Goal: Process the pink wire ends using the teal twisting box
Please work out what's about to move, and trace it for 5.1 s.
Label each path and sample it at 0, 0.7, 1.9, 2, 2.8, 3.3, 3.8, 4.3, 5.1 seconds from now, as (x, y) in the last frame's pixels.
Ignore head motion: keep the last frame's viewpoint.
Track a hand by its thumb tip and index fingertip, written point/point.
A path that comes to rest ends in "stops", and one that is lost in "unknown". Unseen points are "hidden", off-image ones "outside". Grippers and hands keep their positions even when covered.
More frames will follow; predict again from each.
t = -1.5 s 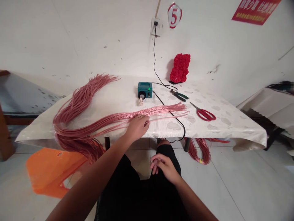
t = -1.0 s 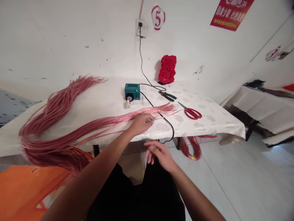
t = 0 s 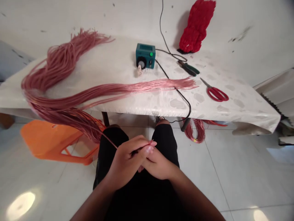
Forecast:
single pink wire strand: (112, 143) (115, 143) (115, 146) (115, 145) (114, 148) (116, 148) (118, 148) (119, 150) (118, 155)
left hand: (150, 147)/(157, 146) (146, 155)/(148, 157) (144, 152)/(148, 158) (144, 152)/(149, 154) (145, 153)/(148, 156) (147, 156)/(149, 158) (149, 157)/(152, 163) (152, 156)/(155, 162) (154, 160)/(156, 168)
right hand: (135, 157)/(136, 167) (157, 145)/(150, 146) (150, 151)/(149, 151) (150, 151)/(150, 152) (154, 151)/(155, 154) (159, 153)/(159, 156) (157, 154)/(159, 157) (158, 152)/(156, 152) (158, 154)/(162, 165)

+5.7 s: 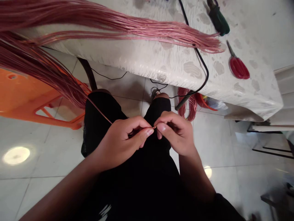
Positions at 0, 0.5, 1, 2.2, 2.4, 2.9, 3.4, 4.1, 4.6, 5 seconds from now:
single pink wire strand: (105, 117) (106, 118) (105, 117) (108, 119) (108, 120) (109, 118) (113, 116) (111, 118) (111, 120) (114, 118)
left hand: (150, 129)/(150, 138) (153, 131)/(151, 140) (149, 129)/(150, 138) (152, 131)/(151, 138) (152, 132)/(151, 138) (153, 132)/(152, 138) (155, 133)/(157, 139) (153, 132)/(156, 136) (153, 132)/(155, 138) (153, 135)/(156, 141)
right hand: (157, 127)/(156, 128) (158, 126)/(157, 127) (155, 130)/(152, 128) (160, 131)/(160, 135) (160, 132)/(162, 136) (163, 133)/(165, 135) (165, 133)/(170, 136) (160, 132)/(159, 128) (159, 131)/(159, 133) (164, 131)/(166, 137)

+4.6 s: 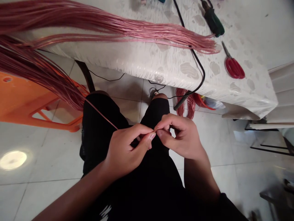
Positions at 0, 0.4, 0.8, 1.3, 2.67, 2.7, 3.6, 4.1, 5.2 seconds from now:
single pink wire strand: (109, 122) (112, 120) (109, 122) (108, 121) (110, 121) (110, 121) (111, 118) (113, 116) (110, 119)
right hand: (157, 132)/(158, 134) (162, 132)/(164, 138) (172, 123)/(168, 121) (157, 132)/(151, 132) (165, 134)/(166, 139) (165, 134)/(166, 138) (163, 132)/(164, 137) (165, 133)/(166, 138) (161, 130)/(159, 135)

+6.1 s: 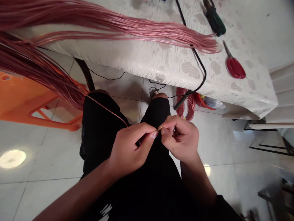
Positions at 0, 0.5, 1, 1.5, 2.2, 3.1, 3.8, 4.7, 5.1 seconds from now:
single pink wire strand: (115, 115) (115, 113) (115, 112) (114, 110) (118, 109) (117, 110) (107, 109) (110, 112) (108, 113)
left hand: (154, 132)/(156, 137) (155, 133)/(158, 139) (155, 134)/(158, 139) (155, 133)/(158, 138) (154, 132)/(157, 138) (151, 129)/(152, 134) (142, 124)/(146, 132) (147, 130)/(150, 139) (146, 128)/(150, 144)
right hand: (163, 129)/(163, 134) (165, 130)/(164, 134) (165, 129)/(164, 134) (164, 129)/(164, 133) (163, 130)/(163, 134) (158, 123)/(157, 126) (152, 123)/(145, 120) (146, 127)/(157, 142) (153, 120)/(158, 139)

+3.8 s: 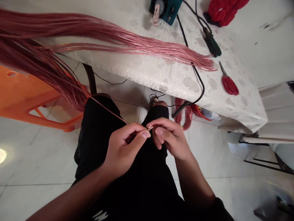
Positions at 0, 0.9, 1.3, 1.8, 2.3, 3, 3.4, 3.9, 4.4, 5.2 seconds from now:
single pink wire strand: (114, 114) (116, 117) (115, 119) (106, 117) (95, 116) (111, 117) (114, 117) (109, 115) stops
left hand: (145, 131)/(148, 139) (149, 137)/(151, 147) (149, 135)/(152, 151) (145, 140)/(145, 147) (138, 137)/(138, 143) (149, 146)/(141, 156) (149, 141)/(146, 150) (147, 130)/(145, 141) (147, 129)/(147, 138) (147, 131)/(148, 134)
right hand: (155, 130)/(148, 127) (150, 134)/(157, 149) (156, 128)/(159, 147) (161, 126)/(166, 147) (171, 124)/(173, 144) (151, 144)/(158, 159) (155, 138)/(160, 154) (153, 135)/(152, 129) (153, 131)/(151, 130) (154, 131)/(153, 133)

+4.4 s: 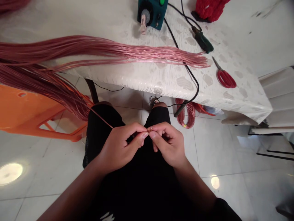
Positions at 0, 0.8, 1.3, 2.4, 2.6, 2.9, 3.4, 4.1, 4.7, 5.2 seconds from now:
single pink wire strand: (107, 123) (108, 121) (109, 123) (112, 121) (113, 120) (113, 120) (113, 120) (112, 117) stops
left hand: (146, 132)/(146, 140) (146, 134)/(148, 136) (147, 136)/(148, 140) (146, 137)/(146, 141) (148, 136)/(147, 140) (147, 136)/(148, 140) (148, 135)/(149, 139) (137, 135)/(136, 141) (139, 136)/(135, 142) (139, 136)/(136, 143)
right hand: (151, 133)/(149, 132) (153, 133)/(152, 135) (154, 138)/(157, 146) (152, 139)/(158, 146) (153, 138)/(157, 146) (153, 138)/(156, 145) (153, 136)/(158, 145) (143, 138)/(146, 141) (143, 138)/(145, 143) (144, 138)/(142, 140)

